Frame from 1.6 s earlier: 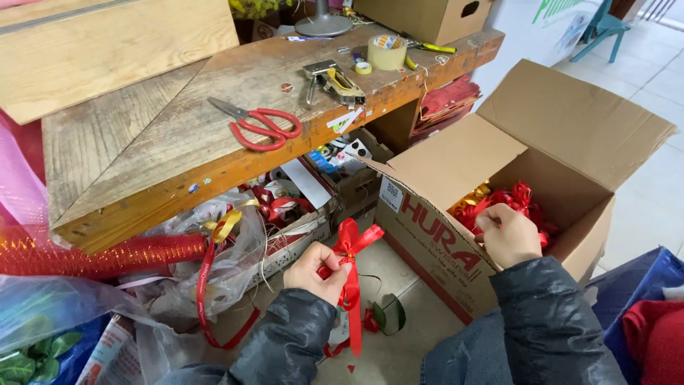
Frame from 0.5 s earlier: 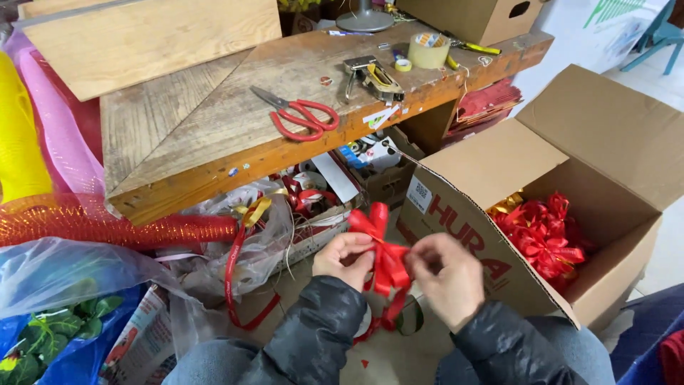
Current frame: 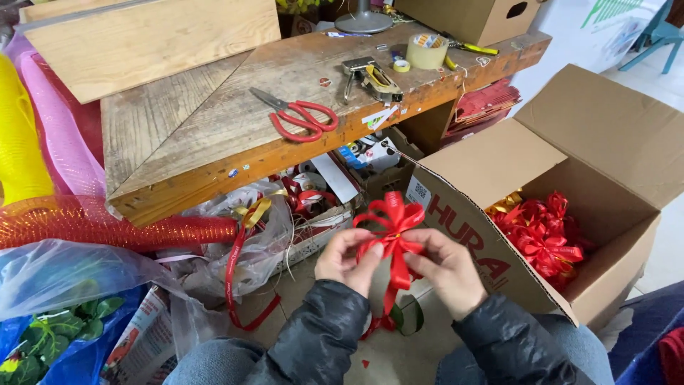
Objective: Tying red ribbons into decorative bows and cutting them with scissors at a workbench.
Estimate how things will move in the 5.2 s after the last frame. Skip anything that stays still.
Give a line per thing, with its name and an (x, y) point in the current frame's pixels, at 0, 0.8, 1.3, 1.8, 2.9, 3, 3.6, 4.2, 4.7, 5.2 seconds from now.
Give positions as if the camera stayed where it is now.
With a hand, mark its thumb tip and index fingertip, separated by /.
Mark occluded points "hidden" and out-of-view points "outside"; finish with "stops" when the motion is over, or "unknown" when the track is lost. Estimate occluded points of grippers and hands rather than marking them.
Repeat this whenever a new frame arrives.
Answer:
red ribbon bow: (393, 235) (396, 257) (408, 270) (403, 271) (398, 260) (396, 255) (395, 256) (399, 264) (405, 260) (444, 237)
left hand: (378, 248)/(370, 237) (406, 270)/(396, 249) (407, 264)/(397, 253) (397, 263)/(387, 248) (398, 267)/(387, 248) (394, 262)/(382, 245) (402, 275)/(385, 255) (395, 262)/(387, 252) (376, 232)/(378, 237) (375, 271)/(380, 251)
right hand: (406, 258)/(401, 240) (403, 272)/(402, 250) (418, 242)/(412, 233) (411, 246)/(412, 245) (409, 267)/(416, 220) (415, 259)/(420, 213) (412, 260)/(410, 224) (406, 262)/(421, 214) (420, 239)/(429, 217) (464, 217)/(468, 202)

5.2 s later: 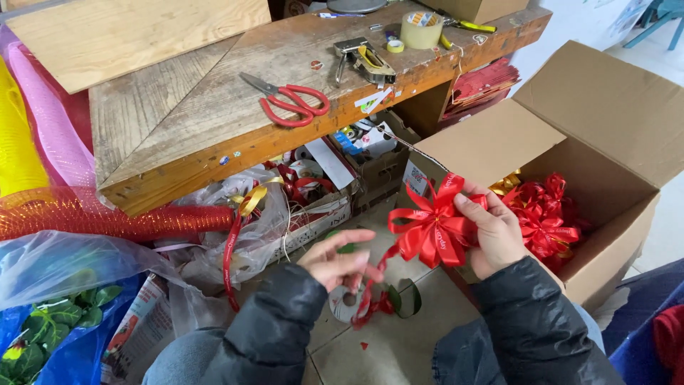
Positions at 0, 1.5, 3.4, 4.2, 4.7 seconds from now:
red ribbon bow: (437, 219) (459, 221) (316, 224) (292, 191) (309, 202)
red-handled scissors: (285, 99) (285, 99) (285, 99) (296, 107) (386, 271)
left hand: (366, 254)/(372, 235) (400, 255)/(402, 237) (309, 195)/(307, 178) (291, 212)/(274, 160) (326, 223)/(316, 166)
right hand: (456, 198)/(461, 184) (485, 201)/(476, 176) (247, 318)/(257, 286) (309, 114)/(306, 114) (382, 279)/(368, 280)

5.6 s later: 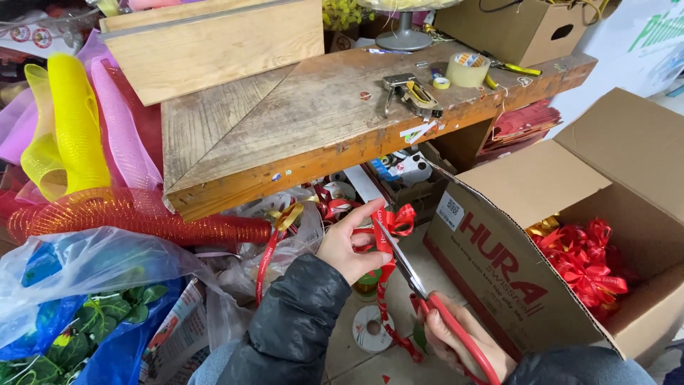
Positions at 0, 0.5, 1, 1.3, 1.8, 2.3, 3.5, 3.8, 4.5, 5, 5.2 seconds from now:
red ribbon bow: (393, 222) (388, 231) (322, 207) (327, 212) (338, 219) (341, 225) (353, 221) (342, 224) (336, 225) (536, 196) (582, 238)
red-handled scissors: (433, 310) (433, 307) (424, 309) (420, 306) (421, 299) (425, 293) (439, 289) (401, 193) (322, 141) stops
left hand: (389, 256)/(383, 199) (378, 244)/(368, 194) (368, 224)/(346, 180) (369, 222)/(342, 184) (373, 226)/(351, 188) (386, 238)/(365, 194) (349, 213)/(336, 195) (313, 205)/(325, 202) (286, 195)/(309, 196) (315, 199)/(339, 198) (320, 200)/(346, 204)
right hand: (425, 309)/(415, 324) (440, 311)/(409, 311) (445, 294)/(392, 328) (435, 297)/(387, 318) (427, 290)/(401, 329) (434, 280)/(400, 313) (438, 279)/(415, 323) (393, 198)/(422, 179) (336, 187)/(315, 153) (557, 180)/(568, 179) (679, 191)/outside

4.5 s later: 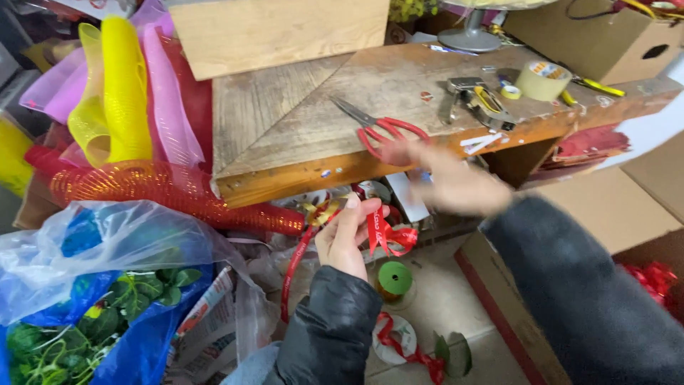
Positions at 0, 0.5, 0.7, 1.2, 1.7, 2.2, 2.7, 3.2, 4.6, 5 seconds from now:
red ribbon bow: (393, 235) (628, 236) (674, 292) hidden hidden hidden hidden hidden hidden hidden
long red printed ribbon: (411, 353) (411, 353) (411, 353) (411, 353) (391, 341) (425, 321) (486, 310) (615, 281) (543, 289) (551, 288)
left hand: (355, 199)/(376, 201) (383, 206)/(403, 207) (388, 209)/(410, 215) (384, 213)/(403, 211) (399, 218)/(420, 226) (409, 223)/(421, 223) (475, 274)/(467, 230) (430, 253)/(437, 234) (514, 298)/(498, 274) (495, 292)/(495, 287)
right hand: (403, 196)/(383, 154) (670, 226)/(683, 226) outside (434, 331)/(429, 333) (408, 358)/(413, 350) (438, 316)/(440, 325) (494, 298)/(481, 303) outside/(659, 244) (546, 290)/(509, 252) (544, 286)/(555, 241)

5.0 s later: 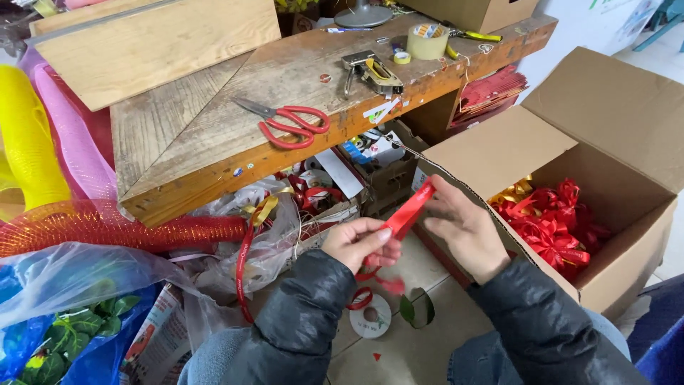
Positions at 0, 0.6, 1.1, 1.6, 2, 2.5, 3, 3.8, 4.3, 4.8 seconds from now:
long red printed ribbon: (404, 217) (427, 215) (408, 235) (405, 223) (377, 219) (372, 217) (380, 217) (387, 225) (393, 230) (390, 224)
thin wire tie: hidden hidden hidden hidden hidden hidden (404, 227) (397, 236) stops
left hand: (391, 236)/(395, 232) (393, 252)/(393, 246) (403, 254)/(400, 243) (401, 248)/(395, 243) (380, 231)/(376, 228) (377, 228)/(375, 225) (387, 228)/(379, 226) (388, 235)/(383, 230) (385, 239)/(383, 233) (389, 235)/(383, 228)
right hand: (424, 219)/(429, 179) (448, 199)/(445, 201) (401, 228)/(401, 236) (402, 224)/(407, 231) (540, 192)/(535, 185) (518, 218)/(514, 222) (417, 230)/(414, 222) (406, 241)/(405, 232) (401, 246)/(396, 238) (403, 242)/(399, 233)

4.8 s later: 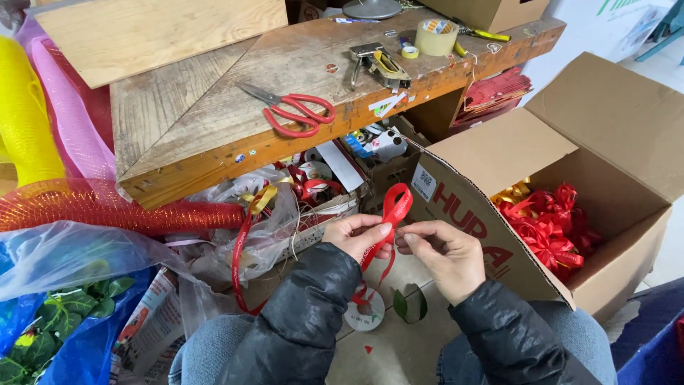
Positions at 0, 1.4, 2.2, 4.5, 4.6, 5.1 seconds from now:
long red printed ribbon: (392, 217) (396, 216) (413, 222) hidden hidden (420, 240)
left hand: (390, 227)/(384, 221) (398, 228)/(397, 222) (405, 240)/(406, 233) unknown

